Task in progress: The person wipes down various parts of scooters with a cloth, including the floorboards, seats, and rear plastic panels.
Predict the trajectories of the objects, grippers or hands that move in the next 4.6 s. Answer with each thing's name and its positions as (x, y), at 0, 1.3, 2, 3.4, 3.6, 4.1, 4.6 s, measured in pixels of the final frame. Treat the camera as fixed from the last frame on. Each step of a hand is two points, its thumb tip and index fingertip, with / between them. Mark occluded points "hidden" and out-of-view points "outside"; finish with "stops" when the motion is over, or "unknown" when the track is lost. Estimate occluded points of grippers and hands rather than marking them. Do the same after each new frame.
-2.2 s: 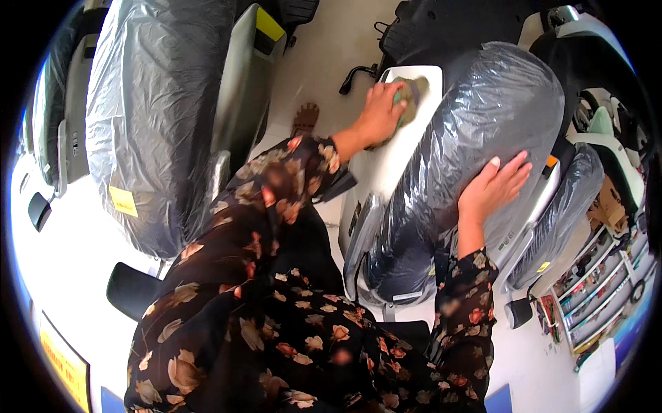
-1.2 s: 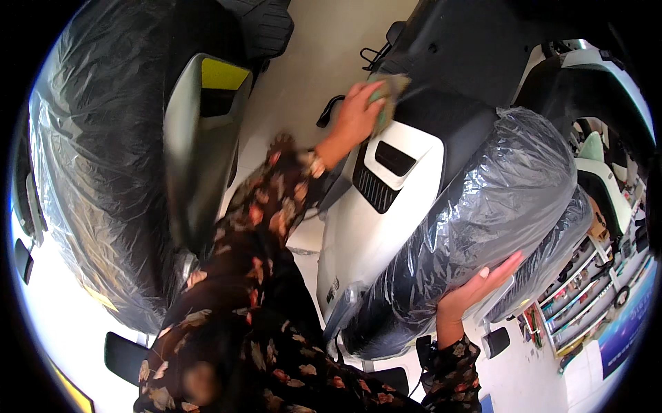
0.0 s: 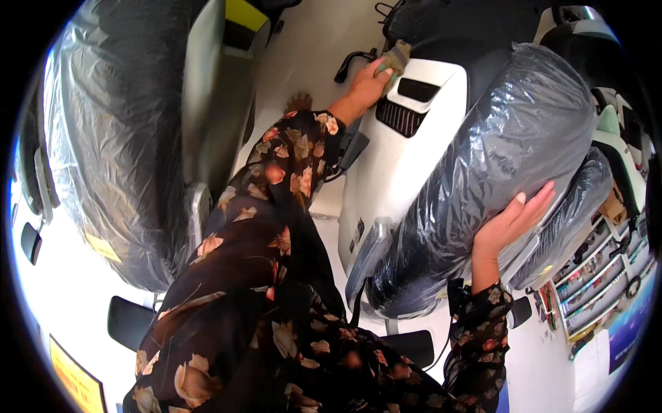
olive green cleaning cloth: (393, 64) (408, 108) (378, 167) (399, 169) (432, 124) (426, 142) (431, 124)
left hand: (389, 72)/(383, 61) (396, 125)/(396, 103) (373, 185)/(370, 162) (387, 182)/(416, 172) (414, 142)/(444, 130) (413, 161)/(438, 145) (422, 145)/(441, 123)
right hand: (523, 194)/(551, 183) (526, 179)/(552, 171) (527, 153)/(553, 151) (531, 178)/(558, 171) (529, 175)/(555, 168) (528, 180)/(555, 174) (525, 182)/(552, 174)

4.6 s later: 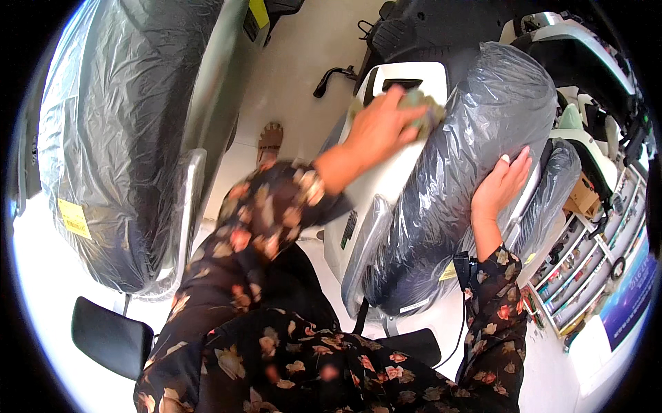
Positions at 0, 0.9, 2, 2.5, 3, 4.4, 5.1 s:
olive green cleaning cloth: (418, 112) (344, 121) (335, 158) (344, 132) (323, 194) (345, 273) (327, 270)
left hand: (411, 131)/(427, 110) (345, 119)/(341, 118) (337, 160)/(335, 152) (339, 136)/(338, 127) (316, 187)/(318, 187) (344, 288)/(350, 272) (322, 269)/(329, 255)
right hand: (505, 158)/(527, 149) (518, 162)/(533, 152) (525, 176)/(538, 161) (515, 203)/(542, 192) (508, 173)/(525, 154) (526, 127)/(539, 121) (518, 132)/(537, 124)

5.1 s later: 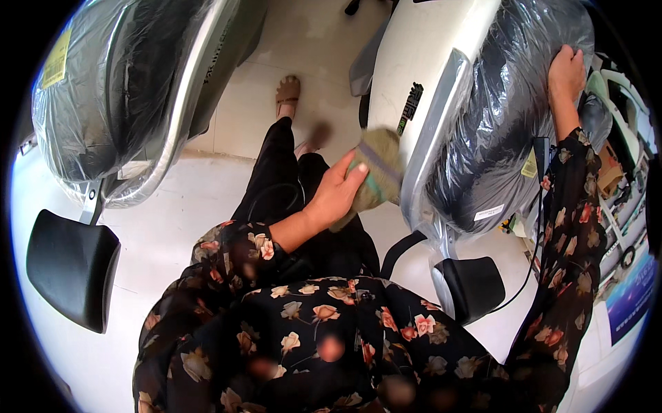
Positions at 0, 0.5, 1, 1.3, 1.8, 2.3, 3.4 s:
olive green cleaning cloth: (374, 170) (410, 205) (469, 69) (415, 197) (403, 206) (412, 250) (387, 101)
left hand: (369, 167)/(375, 152) (392, 231)/(415, 205) (448, 99)/(468, 62) (398, 218)/(427, 199) (411, 232)/(403, 200) (411, 225)/(414, 234) (388, 115)/(378, 101)

